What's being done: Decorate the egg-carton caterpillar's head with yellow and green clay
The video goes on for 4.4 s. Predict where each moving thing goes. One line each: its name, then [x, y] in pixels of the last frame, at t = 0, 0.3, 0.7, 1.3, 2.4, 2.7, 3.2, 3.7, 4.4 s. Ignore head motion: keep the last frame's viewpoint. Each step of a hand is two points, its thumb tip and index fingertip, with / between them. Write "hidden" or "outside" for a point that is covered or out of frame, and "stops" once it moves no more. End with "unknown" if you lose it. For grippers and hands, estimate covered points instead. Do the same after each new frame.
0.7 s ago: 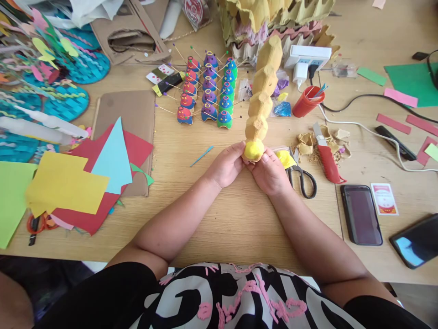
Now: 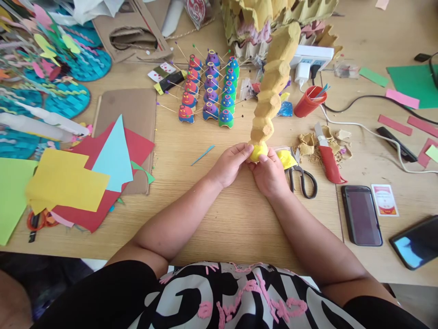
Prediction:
egg-carton strip with yellow clay head: [273, 91] [275, 86] [267, 89] [267, 93] [268, 104] [267, 105] [268, 103] [272, 103] [273, 105]
left hand: [254, 143]/[254, 156] [255, 145]/[254, 158] [254, 139]/[250, 156] [250, 136]/[253, 153] [259, 150]/[258, 153] [260, 150]/[254, 155] [266, 157]/[258, 153] [265, 155]/[257, 153] [254, 143]/[254, 152]
right hand: [259, 152]/[259, 154] [259, 152]/[260, 153] [265, 150]/[258, 153] [251, 157]/[255, 155] [271, 145]/[261, 150] [268, 144]/[261, 153] [274, 145]/[261, 148] [270, 145]/[258, 149] [261, 152]/[259, 153]

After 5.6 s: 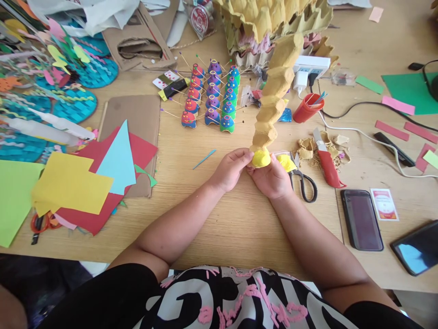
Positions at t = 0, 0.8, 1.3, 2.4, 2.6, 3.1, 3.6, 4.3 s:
egg-carton strip with yellow clay head: [274, 99] [275, 94] [278, 97] [263, 119] [262, 129] [257, 136] stops
left hand: [253, 151]/[251, 162] [252, 150]/[255, 160] [253, 146]/[253, 155] [264, 163]/[259, 146] [262, 167]/[259, 156] [261, 174]/[258, 163] [261, 172]/[259, 156] [258, 154]/[252, 165]
right hand: [269, 151]/[258, 154] [265, 154]/[258, 157] [268, 151]/[262, 155] [289, 153]/[281, 161] [285, 158]/[284, 150] [285, 157]/[280, 149] [282, 158]/[278, 150] [294, 154]/[291, 146]

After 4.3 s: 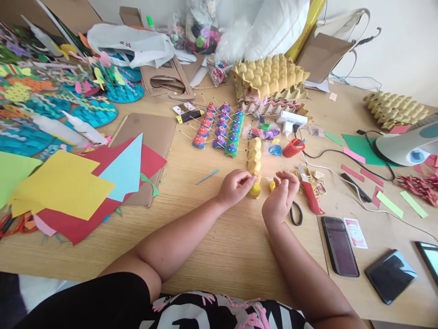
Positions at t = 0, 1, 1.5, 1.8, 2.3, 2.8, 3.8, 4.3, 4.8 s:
small plastic bag of green clay: [265, 127] [265, 127] [262, 124] [270, 119] [273, 171] [263, 191] [247, 195] [245, 194] [248, 191]
left hand: [257, 177]/[250, 186] [253, 169]/[239, 184] [253, 166]/[238, 183] [253, 168]/[240, 183] [257, 176]/[254, 177] [255, 182]/[253, 186] [245, 192]/[240, 192] [246, 196]/[237, 193] [249, 200]/[239, 195]
right hand: [285, 180]/[282, 174] [266, 125]/[265, 121] [263, 124]/[268, 126] [271, 120]/[274, 120] [266, 170]/[269, 160] [256, 189]/[258, 178] [246, 195]/[243, 183] [240, 196]/[245, 196] [238, 198]/[242, 198]

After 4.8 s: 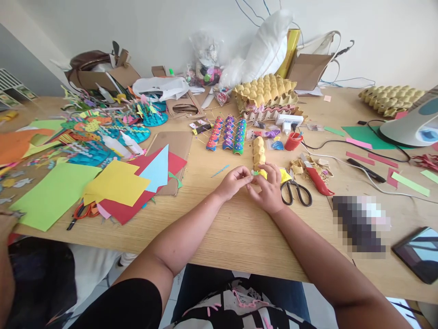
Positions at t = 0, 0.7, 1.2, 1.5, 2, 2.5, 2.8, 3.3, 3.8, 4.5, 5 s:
small plastic bag of green clay: [255, 173] [251, 169] [254, 171] [254, 171] [254, 178] [263, 175] [262, 177] [262, 179] [261, 180] stops
left hand: [256, 176]/[249, 179] [258, 176]/[250, 179] [252, 178]/[247, 183] [250, 179]/[246, 184] [248, 175]/[242, 183] [253, 176]/[249, 173] [254, 177]/[253, 173] [257, 179]/[256, 171] [255, 178]/[255, 174] [256, 177]/[255, 176] [253, 175]/[252, 175]
right hand: [248, 183]/[252, 183] [254, 178]/[253, 181] [255, 179]/[253, 182] [258, 178]/[257, 182] [250, 182]/[248, 167] [262, 177]/[260, 172] [261, 177]/[258, 175] [258, 177]/[258, 178] [257, 179]/[257, 178] [254, 182]/[252, 175] [248, 184]/[251, 174]

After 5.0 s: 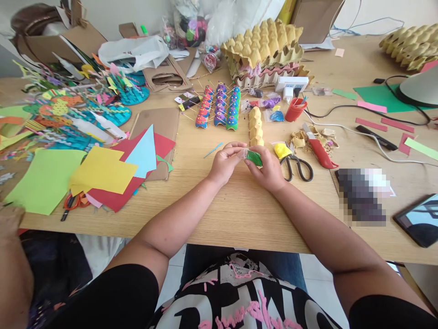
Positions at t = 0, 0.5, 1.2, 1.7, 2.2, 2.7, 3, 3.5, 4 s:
small plastic bag of green clay: [253, 157] [253, 155] [260, 150] [259, 151] [262, 150] [258, 153] [255, 154] [277, 144] [254, 152]
larger bit of green clay: hidden hidden [237, 132] [239, 139] [241, 141] [239, 137] [237, 138] [220, 134] [232, 132]
smaller bit of green clay: hidden hidden hidden hidden hidden hidden hidden [232, 141] [242, 143]
left hand: [248, 151]/[247, 151] [247, 149]/[246, 151] [246, 151]/[239, 134] [250, 155]/[241, 138] [248, 154]/[240, 139] [251, 154]/[240, 136] [251, 153]/[238, 139] [233, 138]/[223, 136] [250, 154]/[232, 129]
right hand: [243, 162]/[246, 150] [245, 159]/[247, 149] [254, 154]/[256, 142] [253, 154]/[253, 143] [262, 149]/[260, 143] [254, 155]/[253, 149] [250, 157]/[249, 150] [275, 146]/[272, 139] [248, 159]/[253, 150]

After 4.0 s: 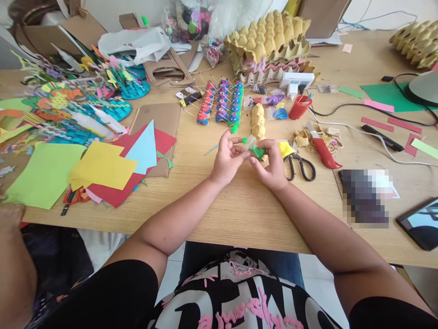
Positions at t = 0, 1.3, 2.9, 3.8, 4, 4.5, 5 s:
small plastic bag of green clay: [256, 150] [265, 155] [264, 158] [284, 137] [287, 133] [286, 131] [284, 130]
larger bit of green clay: [235, 129] [240, 133] [241, 133] [235, 134] [236, 135] [243, 136] [246, 138]
smaller bit of green clay: [244, 141] [247, 150] [245, 147] [240, 145] [241, 146] [249, 148] [254, 152]
left hand: [253, 152]/[235, 126] [258, 156]/[241, 129] [256, 156]/[241, 131] [246, 147]/[235, 135] [246, 148]/[236, 136] [225, 130]/[244, 138] [231, 131]/[247, 138]
right hand: [250, 157]/[255, 148] [256, 152]/[257, 156] [255, 153]/[256, 161] unknown

